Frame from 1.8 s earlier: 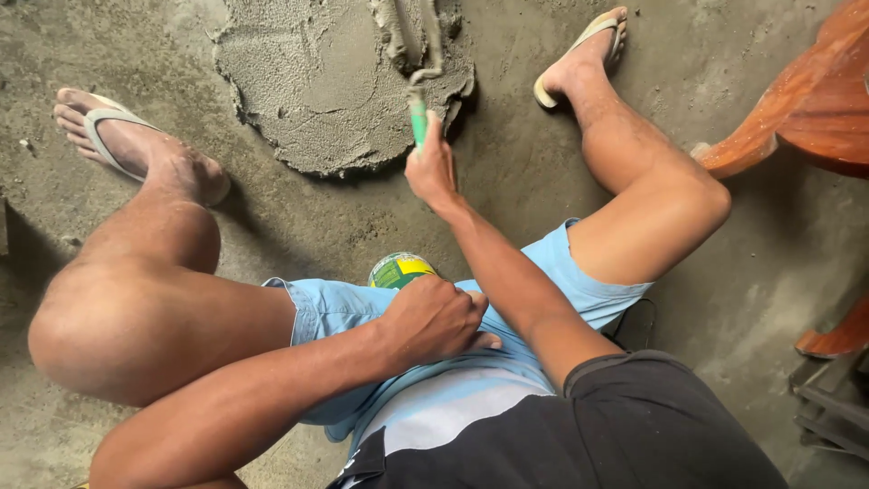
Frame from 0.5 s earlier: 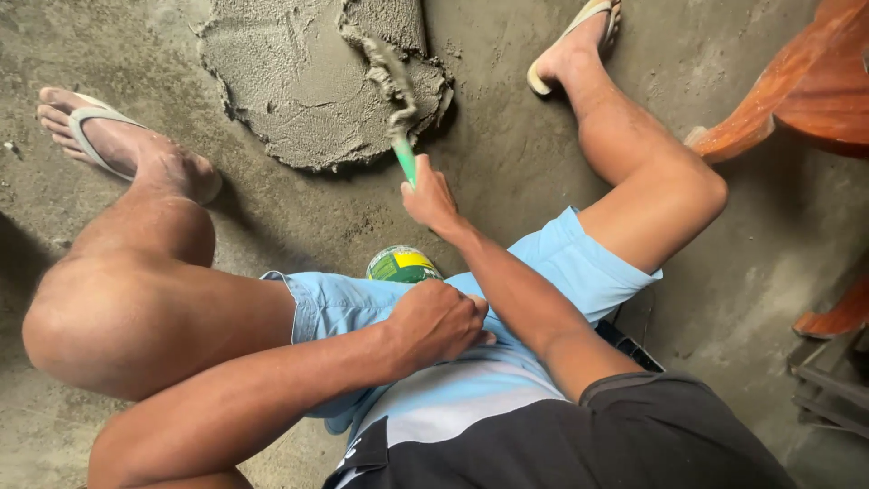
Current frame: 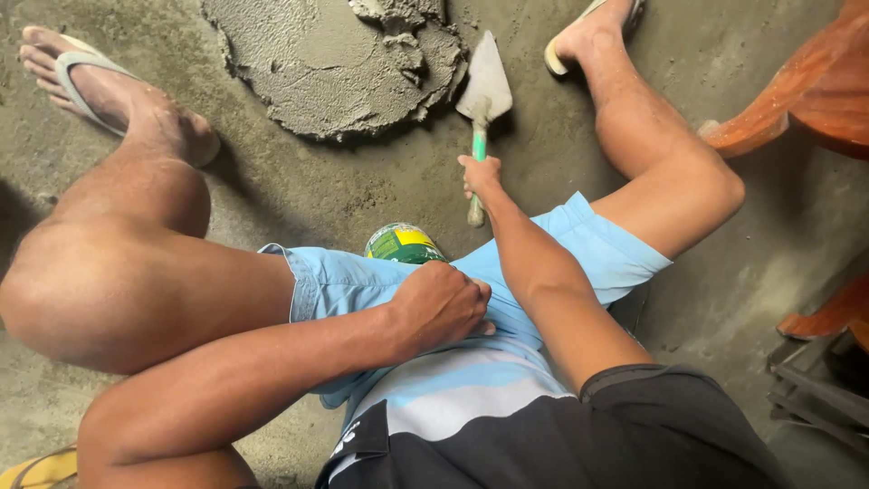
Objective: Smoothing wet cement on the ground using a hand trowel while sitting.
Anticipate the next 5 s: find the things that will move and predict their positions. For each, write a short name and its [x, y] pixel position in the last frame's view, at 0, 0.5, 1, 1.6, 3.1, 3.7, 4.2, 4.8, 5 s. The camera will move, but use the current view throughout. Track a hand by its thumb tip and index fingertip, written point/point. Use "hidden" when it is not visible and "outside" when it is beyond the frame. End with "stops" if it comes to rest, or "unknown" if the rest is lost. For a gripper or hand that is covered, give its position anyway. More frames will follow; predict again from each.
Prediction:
green-handled metal trowel: [481, 120] [397, 118] [471, 122] [401, 126] outside [310, 60] [239, 107] [345, 67] [318, 123]
left hand: [485, 322]/[460, 307] [485, 312]/[457, 298] [489, 317]/[455, 297] [488, 321]/[455, 307] [412, 285]/[412, 300] [451, 292]/[445, 302] [454, 288]/[420, 296] [458, 327]/[433, 330] [470, 358]/[444, 353]
right hand: [457, 156]/[469, 161] [391, 172]/[403, 155] [452, 160]/[460, 168] [388, 177]/[410, 161] [217, 10]/[231, 16] [287, 89]/[309, 113] [226, 143]/[242, 150] [331, 96]/[351, 118] [300, 151]/[322, 165]

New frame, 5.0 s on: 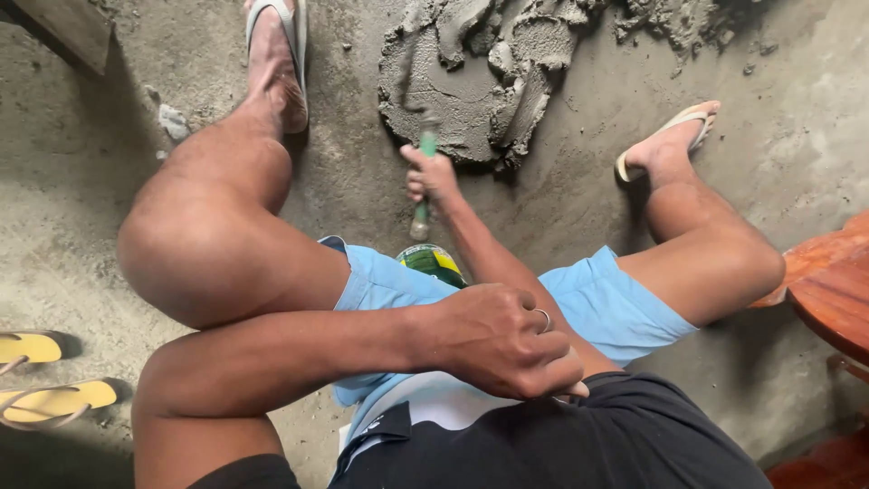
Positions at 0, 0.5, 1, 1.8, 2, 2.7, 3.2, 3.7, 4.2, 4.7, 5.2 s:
green-handled metal trowel: [429, 129] [399, 88] [486, 123] [409, 116] [434, 122] [457, 183] [402, 180] [368, 155] [415, 157] [495, 157] [453, 200]
left hand: [576, 369]/[541, 359] [558, 356]/[525, 348] [552, 367]/[532, 364] [542, 351]/[525, 348] [544, 355]/[526, 354] [573, 385]/[546, 357] [565, 361]/[545, 352] [544, 351]/[534, 348] [547, 352]/[534, 352] [565, 371]/[540, 355] [570, 365]/[540, 348]
right hand: [401, 145]/[414, 165] [371, 109]/[381, 127] [455, 140]/[467, 159] [385, 140]/[395, 153] [413, 144]/[426, 159] [463, 217]/[475, 218] [400, 209]/[412, 215] [356, 184]/[366, 192] [392, 182]/[404, 195] [468, 185]/[483, 197] [468, 224]/[475, 225]

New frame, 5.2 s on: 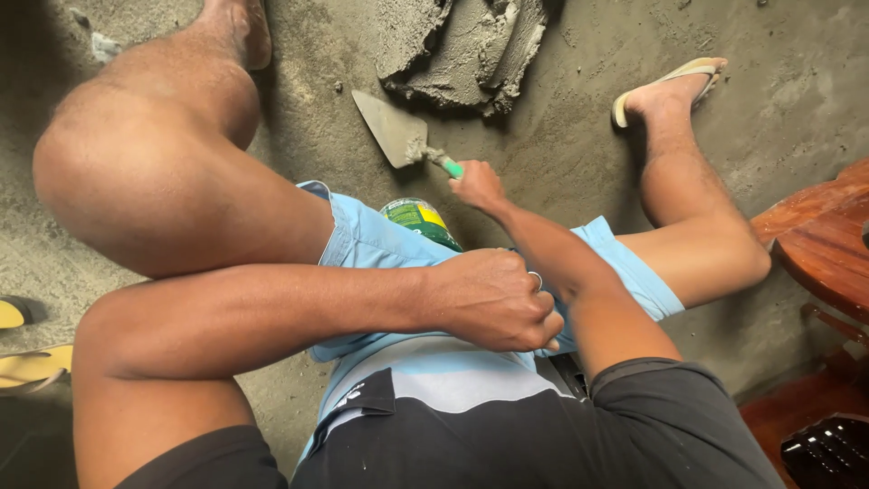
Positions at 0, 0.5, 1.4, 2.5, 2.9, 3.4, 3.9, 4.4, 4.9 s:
green-handled metal trowel: [436, 156] [492, 101] [501, 125] [521, 134] [477, 170] [458, 84] [453, 48] [555, 107] outside
left hand: [553, 335]/[522, 317] [548, 334]/[520, 321] [557, 332]/[524, 312] [540, 352]/[518, 338] [522, 337]/[499, 334] [499, 325]/[476, 330] [513, 323]/[492, 331] [538, 330]/[525, 324] [548, 295]/[537, 304]
right hand: [453, 183]/[460, 184] [494, 141]/[505, 142] [521, 151]/[528, 152] [528, 147]/[494, 161] [467, 153]/[449, 169] [413, 69]/[422, 84] [405, 84]/[436, 81] [563, 123]/[593, 125] [569, 16]/[607, 29]

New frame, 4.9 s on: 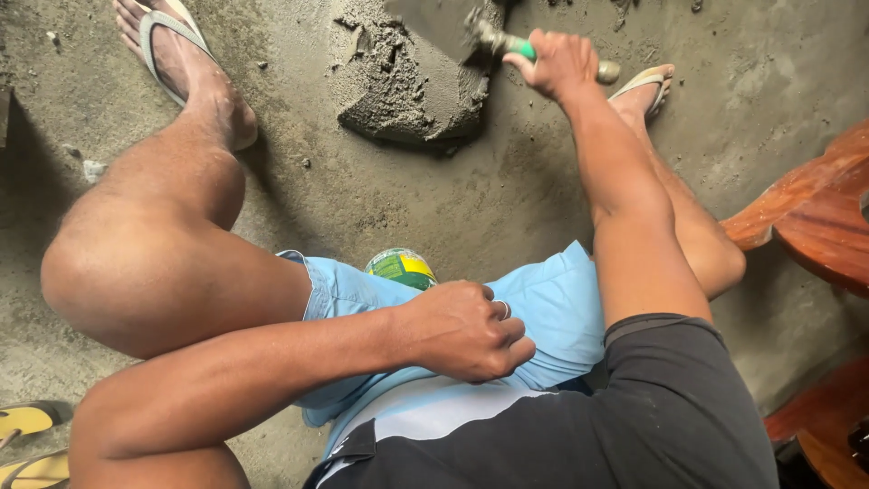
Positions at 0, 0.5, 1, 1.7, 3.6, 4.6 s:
green-handled metal trowel: [500, 41] [505, 41] [462, 86] [528, 0] [448, 130] [536, 6]
left hand: [505, 331]/[494, 342] [512, 336]/[500, 343] [515, 337]/[506, 342] [508, 331]/[501, 342] [524, 334]/[501, 340] [517, 345]/[505, 349]
right hand: [503, 55]/[543, 59] [509, 60]/[530, 74] [467, 98]/[498, 102] [537, 4]/[545, 34] [526, 115]/[572, 101] [544, 11]/[563, 47]

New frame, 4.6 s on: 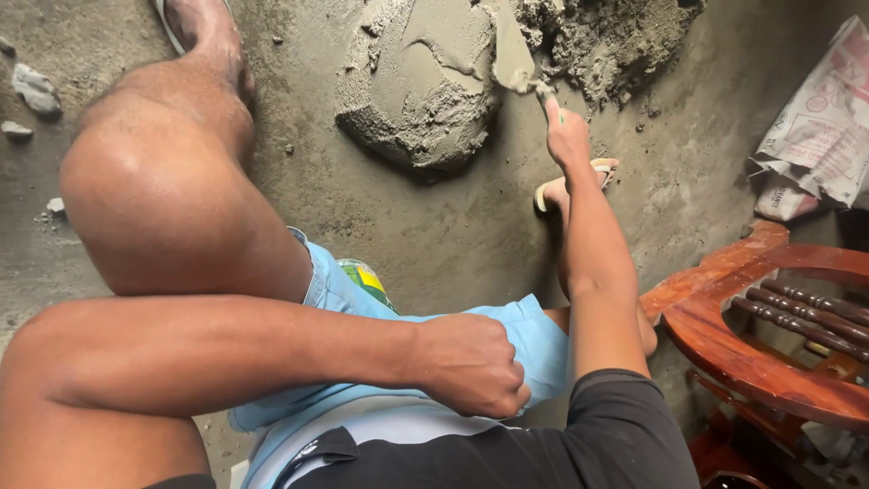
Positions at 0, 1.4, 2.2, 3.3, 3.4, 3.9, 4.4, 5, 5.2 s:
green-handled metal trowel: [543, 91] [470, 183] [456, 163] [539, 86] [555, 106] [541, 140] [524, 120] [546, 124] [513, 128]
left hand: [493, 380]/[483, 383] [497, 386]/[480, 393] [505, 390]/[486, 392] [492, 381]/[479, 390] [491, 387]/[476, 394] [487, 379]/[475, 382] [481, 377]/[470, 384] [487, 387]/[472, 394] [484, 388]/[469, 396]
right hand: [549, 97]/[557, 130] [479, 187]/[492, 212] [461, 175]/[468, 192] [534, 95]/[529, 117] [551, 112]/[540, 138] [532, 151]/[538, 162] [517, 130]/[522, 142] [547, 128]/[528, 148] [516, 134]/[492, 147]

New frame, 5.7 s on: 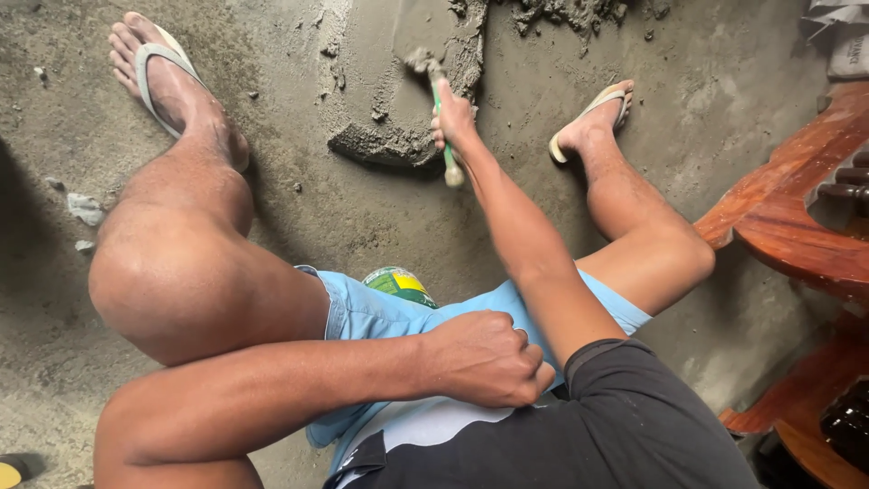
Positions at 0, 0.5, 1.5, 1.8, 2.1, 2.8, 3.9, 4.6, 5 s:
green-handled metal trowel: [434, 72] [490, 30] [472, 108] [496, 84] [421, 106] [515, 107] [470, 102] [483, 100] [481, 84]
left hand: [522, 362]/[508, 373] [519, 348]/[508, 358] [534, 348]/[523, 361] [533, 355]/[521, 366] [529, 349]/[518, 362] [533, 359]/[519, 368] [542, 359]/[523, 367] [527, 352]/[519, 365] [528, 360]/[518, 371]
right hand: [440, 81]/[435, 114] [497, 35]/[495, 69] [479, 117]/[501, 128] [496, 98]/[504, 116] [428, 113]/[450, 120] [520, 109]/[529, 138] [474, 109]/[477, 137] [486, 111]/[504, 121] [484, 94]/[492, 106]

